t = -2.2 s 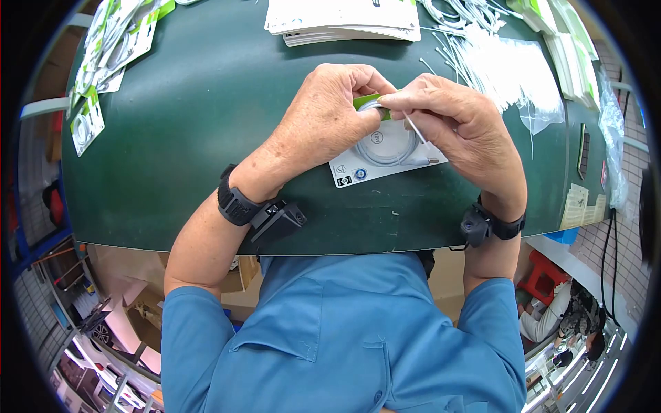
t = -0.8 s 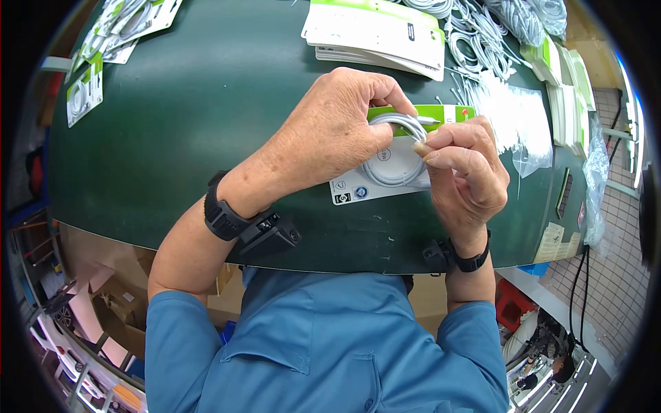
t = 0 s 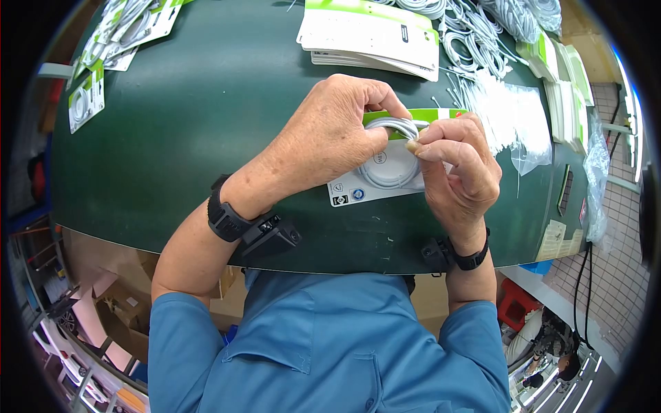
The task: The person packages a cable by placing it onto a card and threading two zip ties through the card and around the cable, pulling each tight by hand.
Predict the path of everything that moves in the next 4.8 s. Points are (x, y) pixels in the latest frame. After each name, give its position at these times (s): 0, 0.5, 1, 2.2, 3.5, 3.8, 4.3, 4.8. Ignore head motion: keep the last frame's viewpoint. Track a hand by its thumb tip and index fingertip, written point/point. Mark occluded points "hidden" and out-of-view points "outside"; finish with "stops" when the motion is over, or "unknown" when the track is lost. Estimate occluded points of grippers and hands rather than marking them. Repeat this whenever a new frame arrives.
green and white packaging card: (395, 157) (394, 160) (393, 160) (426, 153) (437, 187) (449, 172) (418, 90) (425, 106)
coiled white USB cable: (389, 153) (389, 155) (387, 156) (400, 152) (423, 188) (428, 173) (400, 106) (415, 123)
white zip tie: (415, 140) (412, 141) (408, 139) (390, 127) hidden (417, 133) (376, 76) hidden
left hand: (375, 131)/(399, 121) (376, 132)/(400, 124) (376, 134)/(399, 125) (388, 129)/(414, 118) (405, 170)/(425, 165) (398, 156)/(435, 152) (394, 89)/(389, 61) (407, 94)/(406, 89)
right hand: (414, 145)/(424, 151) (410, 147)/(419, 150) (408, 147)/(414, 148) (404, 179)/(416, 126) (423, 143)/(424, 139) (430, 128)/(425, 128) (434, 110)/(426, 87) (438, 117)/(418, 99)

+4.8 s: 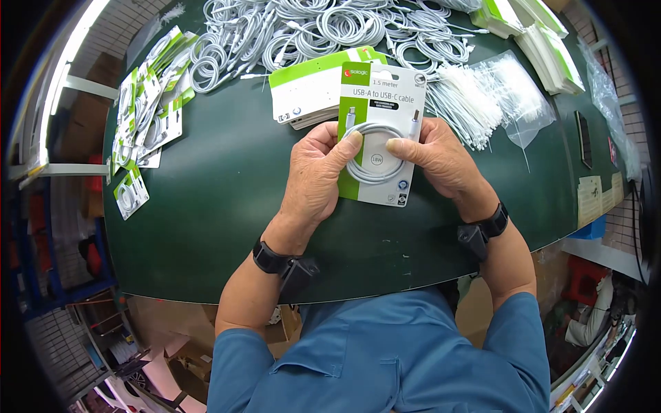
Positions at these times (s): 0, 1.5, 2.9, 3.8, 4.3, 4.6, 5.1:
green and white packaging card: (379, 134) (376, 130) (358, 134) (348, 133) (393, 176) (375, 170) (365, 174)
coiled white USB cable: (376, 153) (386, 139) (369, 154) hidden hidden hidden hidden
white zip tie: hidden hidden hidden (299, 80) (367, 128) (358, 132) (350, 133)
white zip tie: hidden hidden (411, 131) (429, 103) (442, 110) (432, 148) (420, 179)
left hand: (356, 133)/(360, 127) (362, 139)/(297, 86) (356, 150)/(347, 123) (348, 156)/(332, 126) (385, 193)/(383, 172) (371, 197)/(370, 179) (369, 195)/(355, 187)
right hand: (390, 140)/(375, 130) (402, 148)/(406, 124) (421, 133)/(424, 129) (428, 108)/(427, 106) (444, 105)/(439, 102) (436, 149)/(434, 138) (423, 181)/(419, 165)

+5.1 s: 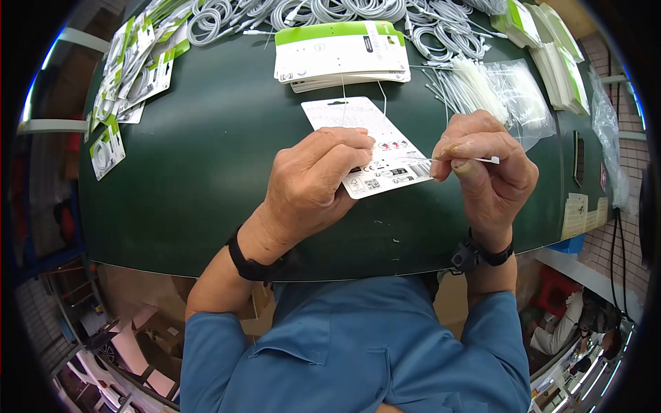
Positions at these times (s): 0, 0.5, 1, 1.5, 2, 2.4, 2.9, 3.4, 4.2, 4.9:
green and white packaging card: (374, 147) (374, 147) (376, 146) (376, 147) (377, 149) (380, 149) (384, 150) (453, 169) (404, 142) (410, 113)
coiled white USB cable: hidden hidden hidden hidden hidden hidden hidden (445, 202) (408, 140) (416, 116)
white zip tie: (364, 100) (365, 100) (368, 99) (370, 100) (370, 100) (374, 102) (379, 104) hidden hidden hidden
white zip tie: (446, 159) (440, 160) (438, 160) (436, 158) (439, 158) (438, 158) (424, 167) (482, 127) (418, 135) (427, 132)
right hand: (449, 161)/(447, 144) (443, 160)/(440, 147) (442, 158)/(437, 144) (444, 153)/(439, 141) (444, 154)/(443, 143) (443, 153)/(444, 142) (416, 180)/(413, 167) (468, 155)/(447, 141) (417, 131)/(424, 125) (423, 131)/(435, 131)

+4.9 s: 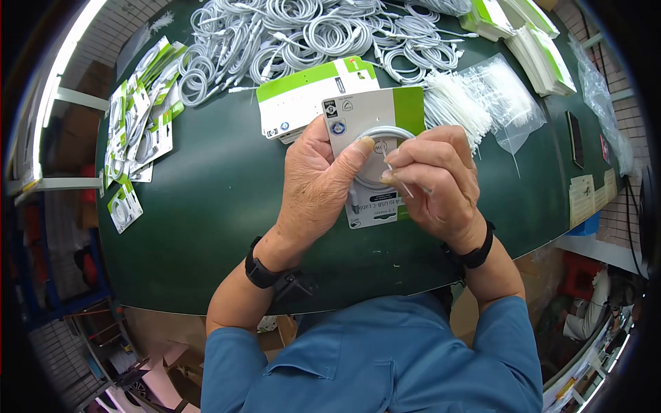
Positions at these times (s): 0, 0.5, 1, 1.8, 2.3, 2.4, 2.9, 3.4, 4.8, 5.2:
green and white packaging card: (377, 157) (374, 164) (378, 167) (385, 180) (383, 175) (383, 174) (383, 175) (386, 175) (378, 176) (384, 178)
coiled white USB cable: (383, 158) (384, 162) (383, 165) (392, 178) (387, 175) (387, 174) (385, 176) (388, 178) (376, 162) (380, 167)
white zip tie: (393, 172) (397, 187) (406, 188) (403, 145) (396, 165) (396, 165) (396, 166) (405, 158) hidden hidden
left hand: (368, 140)/(367, 114) (366, 142)/(367, 114) (368, 145)/(370, 120) (386, 157)/(384, 136) (381, 154)/(379, 126) (381, 156)/(378, 124) (380, 153)/(379, 125) (383, 158)/(380, 132) (388, 141)/(370, 121) (392, 148)/(377, 120)
right hand: (392, 171)/(398, 172) (385, 190)/(401, 191) (390, 173)/(397, 169) (408, 144)/(400, 130) (407, 164)/(399, 155) (407, 160)/(397, 153) (405, 159)/(396, 152) (403, 150)/(400, 140) (403, 137)/(403, 129) (420, 134)/(418, 126)

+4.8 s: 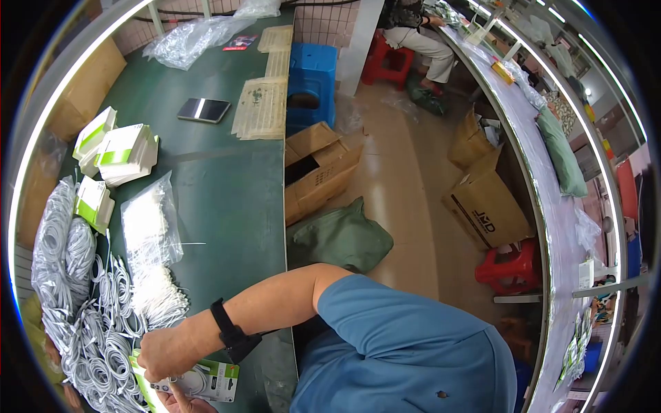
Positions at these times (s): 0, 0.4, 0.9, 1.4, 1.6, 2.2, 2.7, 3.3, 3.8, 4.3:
green and white packaging card: (200, 381) (201, 379) (191, 381) (191, 385) (189, 385) (203, 401) (209, 403) (193, 410) (178, 407) (173, 408)
coiled white USB cable: (190, 381) (193, 381) (186, 383) (190, 389) (189, 389) (204, 405) (209, 406) outside (174, 411) (170, 405)
left hand: (173, 380)/(166, 375) (176, 379)/(165, 372) (169, 384)/(156, 371) (174, 394)/(153, 378) (172, 395)/(159, 387) (188, 410)/(176, 402) (182, 407)/(167, 397) outside/(151, 410) outside/(140, 409) outside/(145, 408)
right hand: (168, 373)/(164, 370) (164, 366)/(160, 363) (144, 352)/(147, 352) (162, 385)/(157, 379) (163, 389)/(159, 384) (162, 386)/(158, 376) (153, 387)/(154, 377) (110, 379)/(118, 377) outside/(159, 399) (155, 394)/(156, 392)

